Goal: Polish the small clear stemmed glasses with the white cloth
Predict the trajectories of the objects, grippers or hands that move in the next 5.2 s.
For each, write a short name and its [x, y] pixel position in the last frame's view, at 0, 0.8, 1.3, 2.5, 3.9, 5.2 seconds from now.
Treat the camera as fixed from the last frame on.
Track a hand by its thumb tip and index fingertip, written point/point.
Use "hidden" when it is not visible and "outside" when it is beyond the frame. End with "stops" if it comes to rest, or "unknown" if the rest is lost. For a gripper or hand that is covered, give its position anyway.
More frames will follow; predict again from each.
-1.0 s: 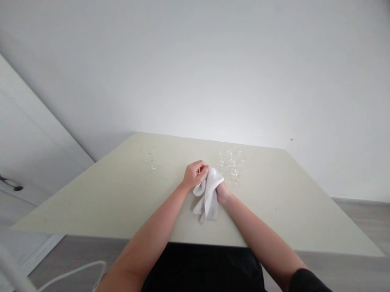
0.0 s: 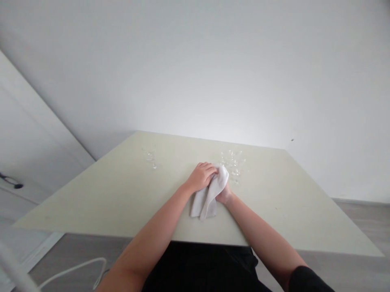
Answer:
white cloth: [209, 193] [204, 193] [207, 186] [203, 195] [205, 186] [205, 182]
small clear stemmed glass: [151, 157] [152, 154] [153, 153] [203, 179] [202, 176] [201, 172]
left hand: [212, 174]/[217, 175] [167, 147]/[141, 143] [164, 145]/[153, 146] [210, 190]/[213, 176] [205, 173]/[207, 170] [200, 156]/[191, 167]

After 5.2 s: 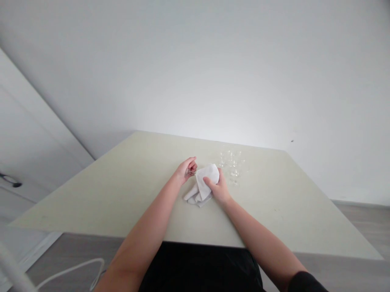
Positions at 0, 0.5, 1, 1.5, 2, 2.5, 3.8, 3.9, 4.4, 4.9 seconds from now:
left hand: [198, 156]/[189, 167] [199, 156]/[191, 169] [195, 152]/[190, 167] [201, 157]/[198, 170] [197, 155]/[188, 169] [195, 153]/[192, 169] [196, 157]/[197, 168] [195, 157]/[199, 168] [187, 149]/[203, 160] [186, 150]/[205, 159]
right hand: [205, 178]/[210, 172] [208, 174]/[211, 170] [207, 176]/[211, 171] [211, 171]/[210, 171] [204, 181]/[210, 172] [210, 173]/[210, 170] stops

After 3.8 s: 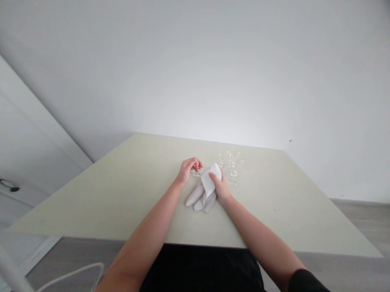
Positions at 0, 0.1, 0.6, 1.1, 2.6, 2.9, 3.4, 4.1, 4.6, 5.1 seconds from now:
left hand: [196, 159]/[197, 170] [195, 158]/[199, 169] [186, 151]/[203, 161] [185, 151]/[205, 160] [184, 154]/[207, 154] [185, 154]/[207, 154] [186, 154]/[207, 154] [191, 155]/[210, 159] stops

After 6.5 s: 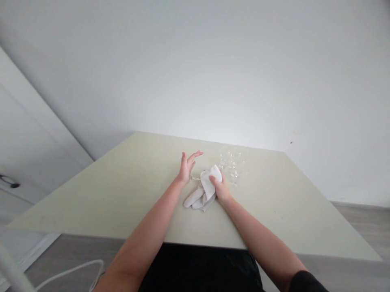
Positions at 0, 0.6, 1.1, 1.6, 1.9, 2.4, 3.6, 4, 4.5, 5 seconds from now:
white cloth: [204, 190] [202, 191] [204, 191] [206, 188] [206, 188] [202, 192] [205, 186] [199, 197] [202, 199] [202, 202]
small clear stemmed glass: [202, 178] [199, 181] [201, 179] [204, 176] [204, 176] [200, 181] [210, 171] [205, 183] [202, 184] [200, 182]
left hand: [183, 153]/[204, 154] [175, 155]/[196, 154] [182, 159]/[182, 169] [182, 159]/[185, 168] [182, 159]/[186, 168] [175, 157]/[182, 164] [208, 170]/[201, 172] [205, 174]/[199, 178] [202, 173]/[202, 174] [203, 173]/[203, 174]
right hand: [210, 176]/[212, 172] [208, 178]/[209, 174] [210, 176]/[211, 172] [212, 174]/[214, 171] [212, 174]/[214, 171] [208, 177]/[210, 174] [217, 172]/[214, 170] [202, 186]/[204, 179] [204, 185]/[206, 184] [203, 184]/[205, 186]

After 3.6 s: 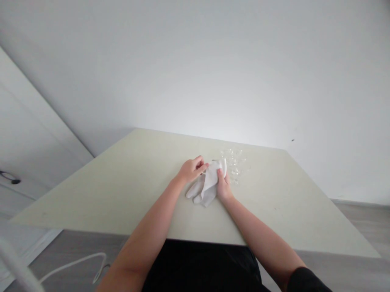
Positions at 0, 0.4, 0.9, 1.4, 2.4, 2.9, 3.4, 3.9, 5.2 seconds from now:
white cloth: [206, 183] [200, 194] [202, 196] [203, 199] [203, 197] [203, 197] [206, 187] [209, 186] [208, 191]
small clear stemmed glass: [211, 168] [206, 180] [203, 181] [201, 179] [202, 179] [203, 178] [205, 176] [206, 169] [207, 169]
right hand: [218, 169]/[215, 167] [203, 183]/[205, 176] [205, 182]/[207, 181] [204, 181]/[206, 183] [209, 176]/[208, 183] [205, 179]/[203, 179] [208, 176]/[209, 172] [202, 180]/[202, 174] [201, 182]/[200, 179]

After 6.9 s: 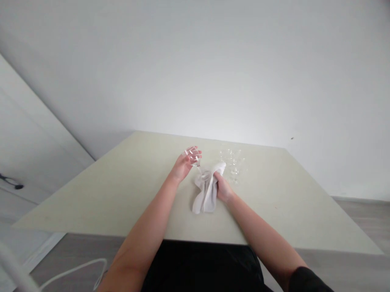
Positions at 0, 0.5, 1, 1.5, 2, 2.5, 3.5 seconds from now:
white cloth: [207, 190] [206, 195] [208, 193] [207, 206] [207, 211] stops
small clear stemmed glass: [194, 158] [204, 166] [203, 166] [194, 156] [209, 172] [213, 176] [223, 172]
left hand: [192, 157]/[198, 149] [204, 173]/[209, 157] [204, 173]/[208, 157] [199, 159]/[197, 147] [218, 179]/[214, 165] [214, 188]/[214, 182] [218, 189]/[218, 185]
right hand: [211, 170]/[206, 174] [203, 178]/[203, 179] [203, 179]/[203, 179] [198, 197]/[197, 196] [194, 208]/[193, 205] stops

